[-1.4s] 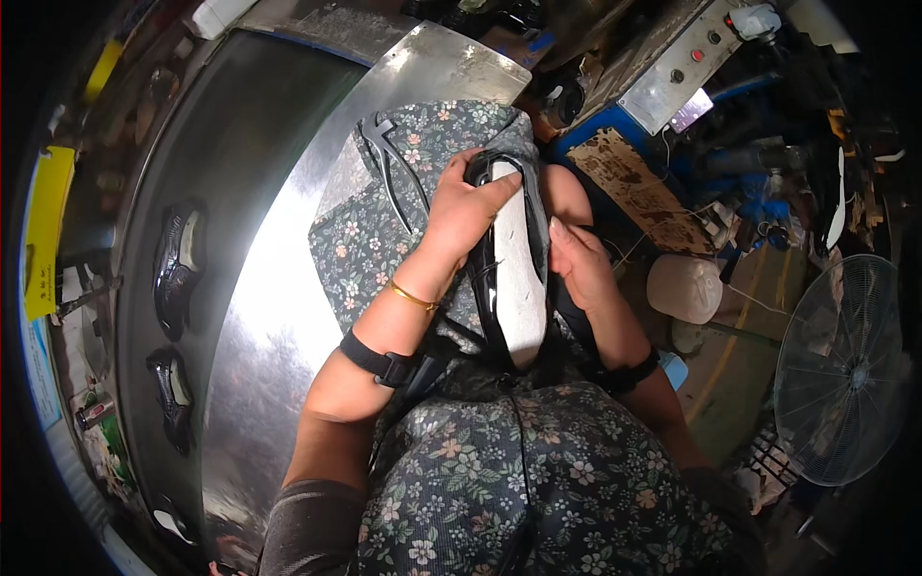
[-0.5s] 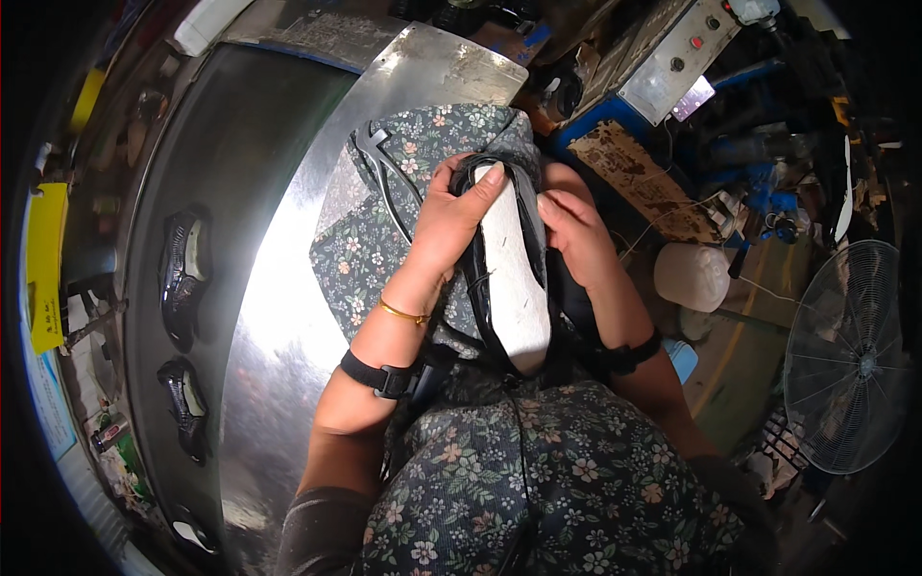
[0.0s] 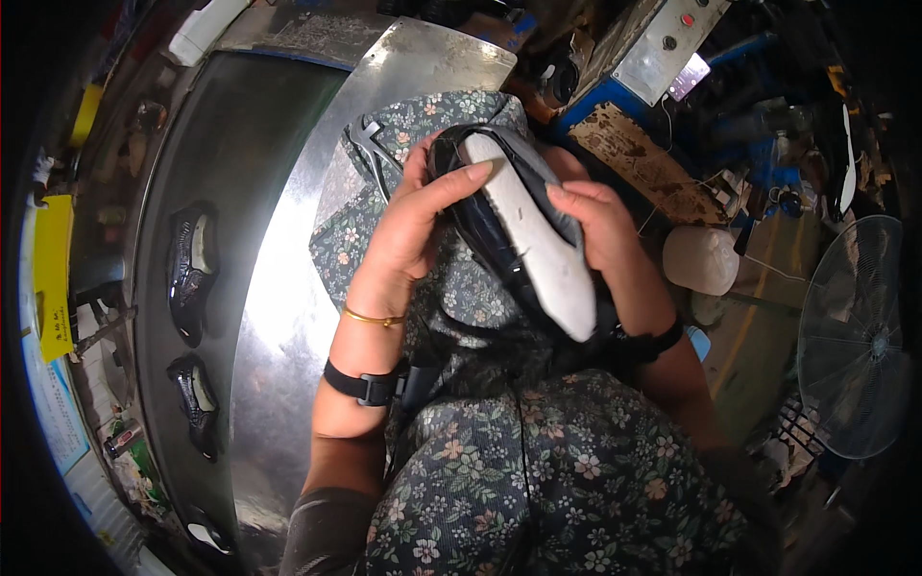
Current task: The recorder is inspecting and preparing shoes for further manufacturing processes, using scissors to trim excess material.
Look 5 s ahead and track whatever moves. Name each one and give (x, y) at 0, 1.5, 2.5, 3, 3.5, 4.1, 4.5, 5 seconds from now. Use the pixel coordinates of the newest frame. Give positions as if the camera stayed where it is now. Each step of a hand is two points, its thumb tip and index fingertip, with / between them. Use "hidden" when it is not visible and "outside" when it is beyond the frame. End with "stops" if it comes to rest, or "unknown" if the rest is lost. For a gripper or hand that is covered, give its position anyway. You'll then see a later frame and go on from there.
glossy black shoe with white insole: (519, 233) (555, 331) (507, 252) (535, 268) (526, 264) (261, 197) (308, 219) (308, 219)
glossy black shoe with white insole: (844, 166) (844, 166) (844, 166) (844, 166) (844, 166) (833, 164) (780, 121) (515, 261)
left hand: (480, 158)/(463, 141) (454, 234)/(478, 219) (492, 187)/(470, 164) (505, 181)/(472, 159) (475, 229)/(433, 188) (338, 252)/(274, 206) (457, 233)/(433, 196) (473, 139)/(508, 162)
right hand: (550, 189)/(534, 197) (537, 211)/(523, 211) (508, 211)/(520, 217) (540, 200)/(517, 209) (535, 233)/(511, 225) (822, 144)/(829, 135) (749, 192)/(798, 160) (629, 173)/(575, 151)

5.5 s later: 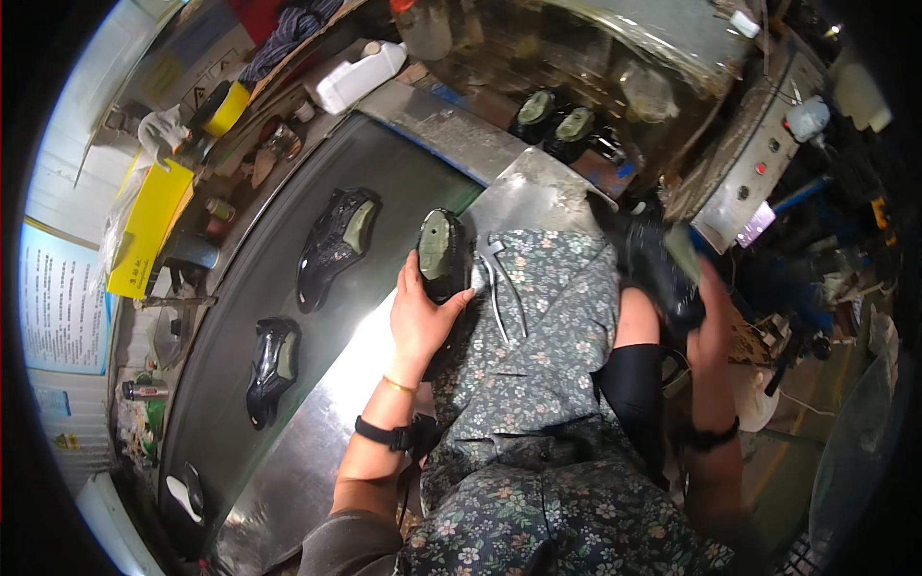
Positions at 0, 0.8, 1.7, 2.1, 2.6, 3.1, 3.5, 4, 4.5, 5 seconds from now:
glossy black shoe with white insole: (444, 266) (595, 339) (595, 384) (596, 383) (600, 383) (603, 382) (600, 383) (603, 383) (600, 382) (577, 393)
glossy black shoe with white insole: (660, 266) (595, 147) stops
left hand: (461, 293)/(412, 256) (545, 304)/(525, 278) (593, 326)/(580, 296) (595, 324)/(578, 293) (595, 323)/(578, 294) (600, 320)/(575, 294) (599, 321)/(572, 291) (597, 322)/(575, 295) (597, 325)/(579, 296) (576, 347)/(570, 314)
right hand: (702, 287)/(696, 259) (619, 321)/(605, 308) (623, 335)/(611, 340) (617, 352)/(613, 328) (624, 328)/(628, 324) (626, 319)/(627, 319) (626, 334)/(630, 327) (623, 328)/(629, 327) (616, 334)/(612, 334) (591, 342)/(583, 347)

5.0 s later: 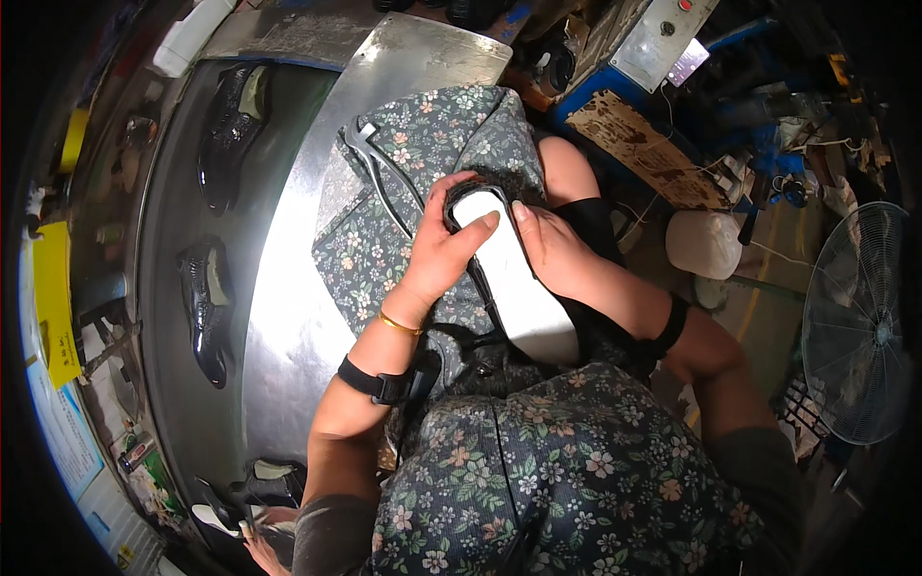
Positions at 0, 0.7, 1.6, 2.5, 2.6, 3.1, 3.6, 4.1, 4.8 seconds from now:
glossy black shoe with white insole: (513, 276) (522, 268) (860, 132) (839, 120) (843, 123) (579, 248) (532, 260) stops
left hand: (495, 220)/(479, 183) (502, 197)/(483, 171) (481, 279)/(477, 261) (490, 246)/(488, 231) (504, 238)/(503, 225) (561, 162)/(542, 114) (506, 178)/(502, 154) stops
right hand: (513, 210)/(507, 218) (566, 204)/(535, 219) (841, 148)/(858, 137) (817, 129)/(831, 115) (818, 137)/(835, 122) (597, 314)/(624, 235) (557, 207)/(542, 214) (549, 179)/(538, 187) (535, 190)/(542, 197)

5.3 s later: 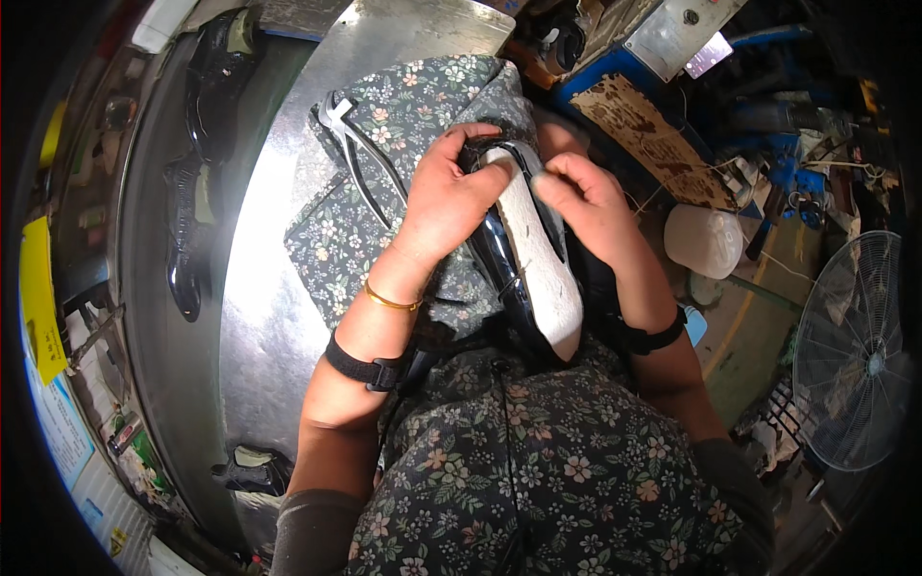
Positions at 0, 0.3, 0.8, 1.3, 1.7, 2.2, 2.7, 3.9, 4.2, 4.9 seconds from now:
glossy black shoe with white insole: (527, 252) (529, 249) (530, 249) (531, 251) (531, 249) (529, 253) (509, 266) (535, 255) (493, 319) (540, 330)
left hand: (505, 168)/(497, 137) (503, 166)/(493, 138) (503, 166)/(492, 139) (506, 172)/(495, 143) (503, 169)/(493, 142) (499, 174)/(491, 145) (491, 205)/(489, 156) (499, 182)/(489, 142) (419, 278)/(420, 207) (476, 335)/(469, 292)
right hand: (541, 177)/(544, 184) (538, 156)/(547, 175) (530, 158)/(545, 175) (532, 189)/(539, 190) (540, 191)/(547, 189) (539, 183)/(545, 193) (522, 219)/(512, 215) (559, 282)/(580, 223) (534, 294)/(551, 302) (398, 152)/(419, 139)

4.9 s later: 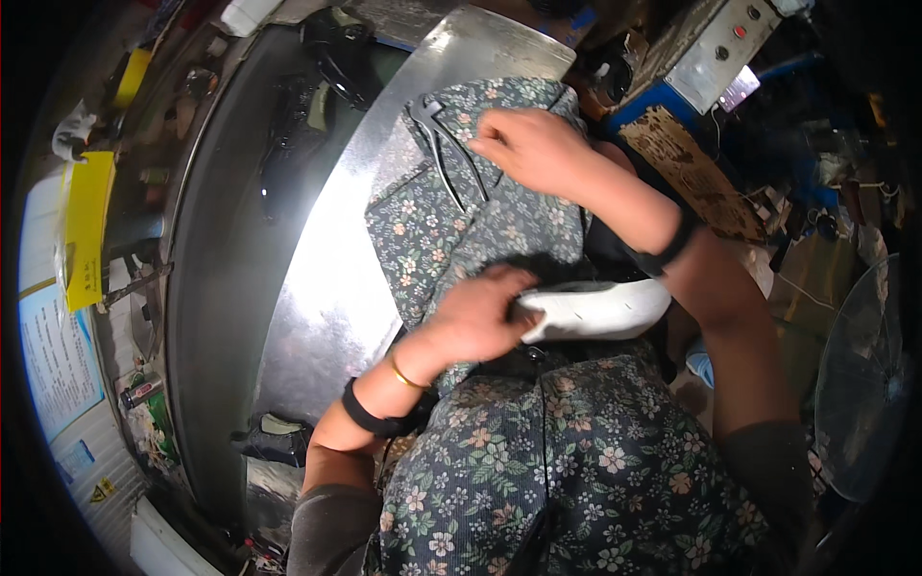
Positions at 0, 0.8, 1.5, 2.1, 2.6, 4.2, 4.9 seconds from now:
glossy black shoe with white insole: (588, 311) (575, 297) (591, 305) (609, 305) (604, 307) (585, 276) (824, 181)
metal pliers: (448, 148) (439, 144) (641, 313) (604, 324) (649, 304) (453, 137) (453, 137)
left hand: (532, 310)/(528, 274) (545, 271)/(536, 274) (546, 275)/(552, 276) (594, 309)/(579, 263) (599, 315)/(571, 279) (549, 280)/(523, 209) (526, 251)/(527, 235)
right hand: (481, 147)/(497, 141) (452, 160)/(449, 161) (665, 350)/(642, 352) (625, 356)/(632, 343) (653, 353)/(667, 344) (618, 324)/(601, 263) (793, 248)/(835, 215)

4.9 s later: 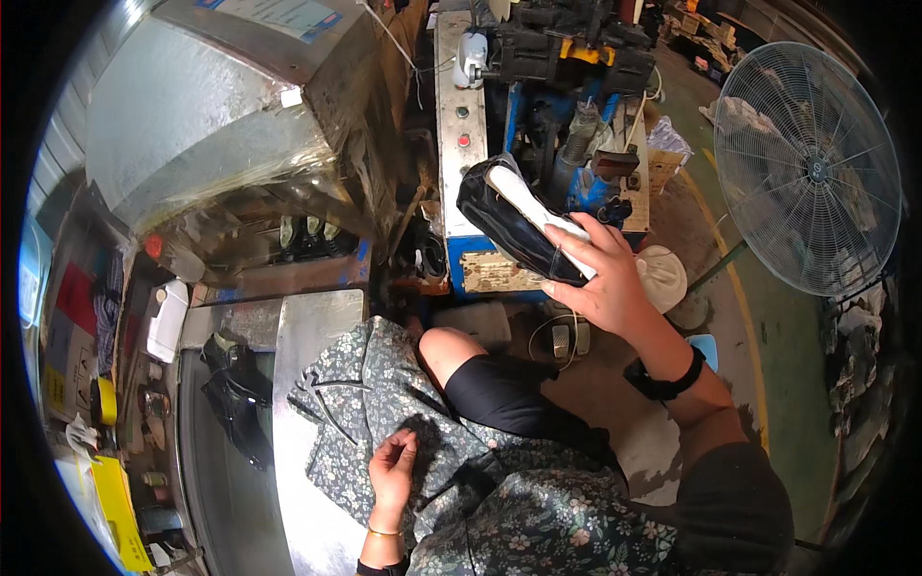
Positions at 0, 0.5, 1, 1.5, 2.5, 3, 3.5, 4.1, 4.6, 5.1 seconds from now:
glossy black shoe with white insole: (526, 223) (610, 90) (618, 94) (610, 102) (606, 90) (597, 66) (602, 64) (593, 83) stops
glossy black textured shoe with white insole: (239, 366) (239, 366) (239, 366) (239, 366) (239, 366) (239, 366) (239, 366) (256, 398) (434, 437) (425, 427)
left hand: (413, 445)/(409, 433) (420, 450)/(417, 440) (426, 447)/(423, 437) (414, 438)/(414, 430) (377, 439)/(375, 436) (371, 441)/(375, 444) (281, 424)/(258, 426) (260, 450)/(283, 431) (367, 358)/(399, 364) (394, 384)/(370, 372)
right hand: (555, 291)/(554, 232) (610, 121)/(614, 91) (609, 119)/(609, 86) (598, 141)/(606, 105) (584, 110)/(597, 83) (577, 90)/(588, 63) (599, 75)/(603, 56) (385, 356)/(373, 322) (389, 417)/(379, 389) (437, 410)/(431, 403)

